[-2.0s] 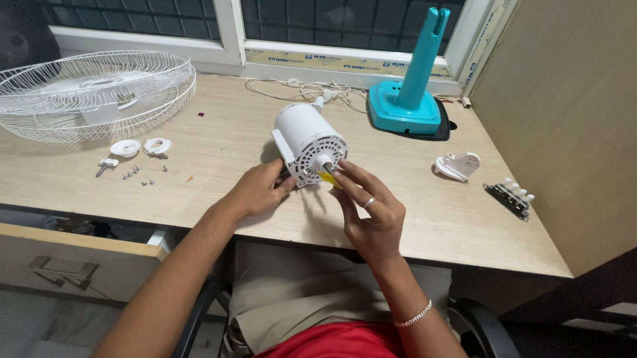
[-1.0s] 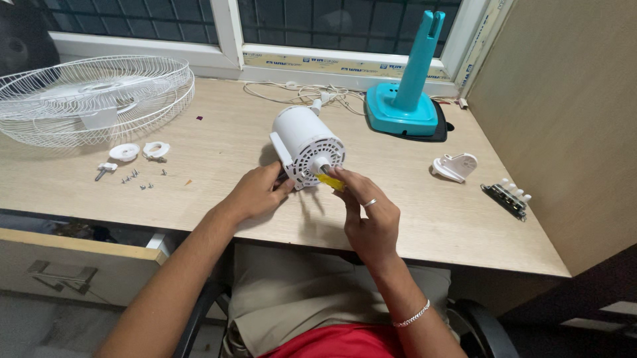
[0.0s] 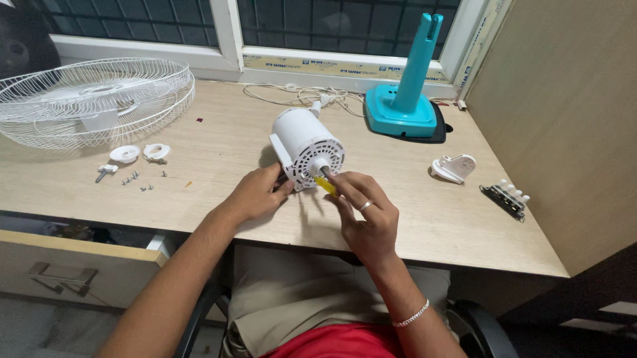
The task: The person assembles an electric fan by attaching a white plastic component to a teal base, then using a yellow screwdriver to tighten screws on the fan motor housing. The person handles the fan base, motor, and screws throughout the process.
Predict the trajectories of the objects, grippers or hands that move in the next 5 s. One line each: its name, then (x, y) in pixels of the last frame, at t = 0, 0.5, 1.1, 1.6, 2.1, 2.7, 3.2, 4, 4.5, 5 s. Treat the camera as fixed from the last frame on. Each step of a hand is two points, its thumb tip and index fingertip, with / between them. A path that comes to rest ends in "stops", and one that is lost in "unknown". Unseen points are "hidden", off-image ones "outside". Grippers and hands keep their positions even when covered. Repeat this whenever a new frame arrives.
yellow screwdriver: (325, 185) (326, 183) (322, 182) (320, 179) (319, 180) (317, 180) (316, 180) (321, 181) (343, 172) (375, 163)
white fan motor: (308, 147) (308, 148) (308, 147) (308, 147) (308, 148) (308, 149) (308, 149) (308, 148) (309, 149) (320, 156)
right hand: (331, 194)/(329, 175) (330, 194)/(331, 171) (325, 197)/(326, 177) (328, 198)/(327, 181) (337, 195)/(325, 182) (323, 198)/(318, 179) (321, 198)/(318, 178) (330, 194)/(324, 174) (354, 180)/(364, 167) (394, 171)/(396, 169)

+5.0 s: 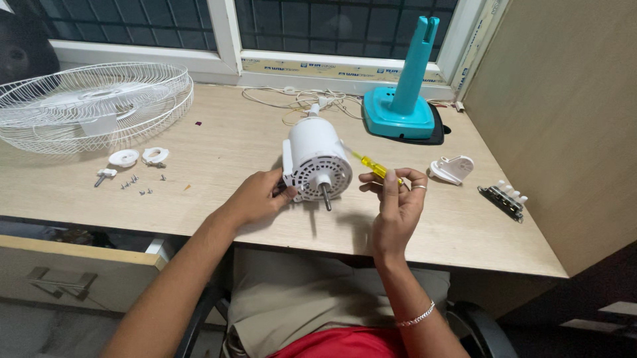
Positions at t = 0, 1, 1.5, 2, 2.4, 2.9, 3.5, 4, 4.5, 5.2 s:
yellow screwdriver: (373, 166) (367, 196) hidden hidden hidden hidden hidden hidden hidden hidden
left hand: (297, 193)/(291, 184) (297, 196)/(303, 181) (306, 198)/(307, 184) (308, 195)/(304, 184) (307, 199)/(306, 189) (310, 195)/(299, 186) (309, 197)/(304, 187) (305, 198)/(306, 187) stops
right hand: (392, 173)/(394, 171) (353, 193)/(360, 190) (336, 188)/(337, 182) (334, 191)/(330, 189) (332, 193)/(328, 191) (333, 194)/(328, 192) (331, 194)/(327, 193) (331, 194)/(328, 193) (326, 200)/(327, 193) (318, 209)/(329, 184)

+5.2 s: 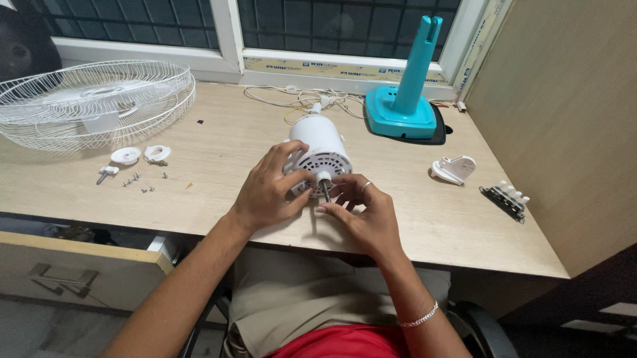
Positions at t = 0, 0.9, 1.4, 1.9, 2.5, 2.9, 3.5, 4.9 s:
left hand: (311, 193)/(309, 180) (309, 188)/(306, 179) (310, 186)/(304, 178) (308, 186)/(304, 179) (310, 186)/(306, 177) (312, 185)/(307, 180) (332, 194)/(333, 184) (149, 174)/(144, 169)
right hand: (321, 208)/(332, 182) (325, 204)/(332, 187) (325, 204)/(331, 187) (360, 178)/(350, 170) (364, 177)/(347, 173) (360, 179)/(344, 178) (337, 193)/(339, 186) (218, 242)/(212, 234)

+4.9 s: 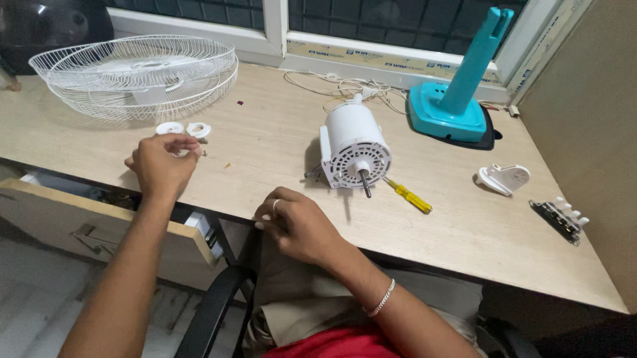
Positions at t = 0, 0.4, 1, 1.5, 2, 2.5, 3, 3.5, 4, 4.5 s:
yellow screwdriver: (406, 194) (406, 194) (406, 194) (406, 194) (409, 187) (423, 168) (434, 184) (421, 186) (409, 184) (404, 187)
small metal screw: (197, 148) (202, 152) (212, 157) stops
left hand: (199, 151)/(194, 146) (205, 155)/(200, 150) (197, 148)/(193, 145) (354, 139)/(347, 138) (369, 171)/(371, 139) (369, 174)/(376, 142) (376, 176)/(365, 139) (368, 183)/(363, 140) stops
right hand: (264, 228)/(258, 219) (263, 231)/(259, 223) (265, 233)/(263, 225) (328, 200)/(329, 190) (411, 185)/(427, 172) (418, 174)/(422, 171) (419, 177)/(426, 169) (400, 182)/(410, 168) (392, 178)/(398, 170) (386, 184)/(394, 175)

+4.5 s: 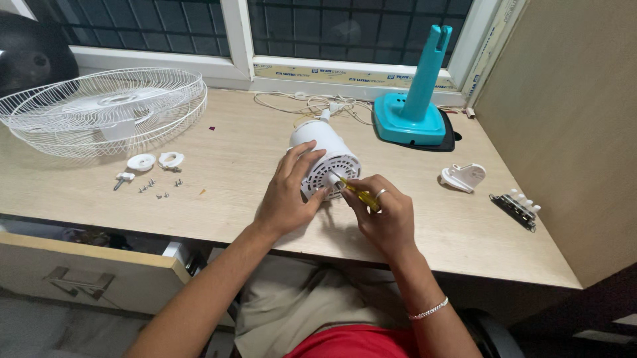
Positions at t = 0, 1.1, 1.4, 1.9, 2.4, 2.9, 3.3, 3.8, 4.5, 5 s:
yellow screwdriver: (360, 193) (361, 192) (357, 186) (363, 183) (359, 184) (351, 181) (358, 185) stops
left hand: (327, 192)/(322, 153) (323, 189)/(322, 150) (322, 190)/(322, 150) (322, 189)/(322, 150) (322, 188)/(323, 152) (324, 189)/(324, 150) (322, 190)/(323, 152) (328, 185)/(326, 154) (325, 186)/(324, 155) (322, 179)/(323, 155)
right hand: (345, 191)/(350, 183) (346, 197)/(348, 180) (348, 188)/(361, 182) (354, 182)/(365, 177) (355, 187)/(360, 177) (356, 191)/(345, 177) (360, 195)/(340, 178) (351, 184)/(372, 167) (357, 187)/(367, 174) (352, 187)/(363, 177)

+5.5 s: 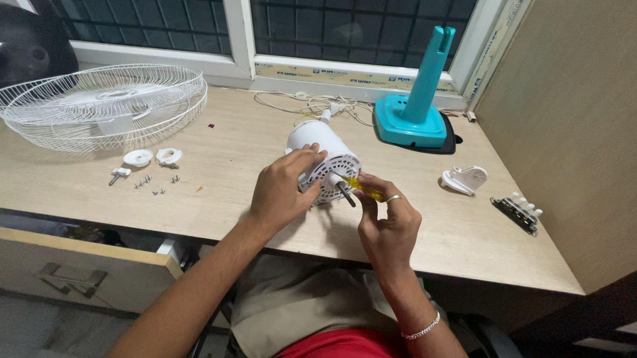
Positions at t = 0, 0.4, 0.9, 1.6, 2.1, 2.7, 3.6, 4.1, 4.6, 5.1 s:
yellow screwdriver: (359, 187) (360, 187) (358, 186) (361, 183) (356, 183) (352, 182) (351, 180) (348, 181) (349, 181) (355, 182)
left hand: (321, 180)/(323, 156) (320, 180)/(323, 157) (321, 181)/(325, 156) (321, 182)/(325, 156) (321, 181)/(325, 157) (322, 181)/(325, 155) (321, 180)/(325, 155) (321, 181)/(323, 156) (321, 180)/(325, 156) (327, 189)/(323, 140)
right hand: (358, 191)/(363, 179) (364, 190)/(361, 178) (351, 191)/(368, 166) (357, 192)/(378, 158) (361, 190)/(368, 165) (361, 189)/(364, 175) (359, 189)/(364, 176) (347, 196)/(353, 175) (363, 190)/(360, 180) (356, 192)/(363, 171)

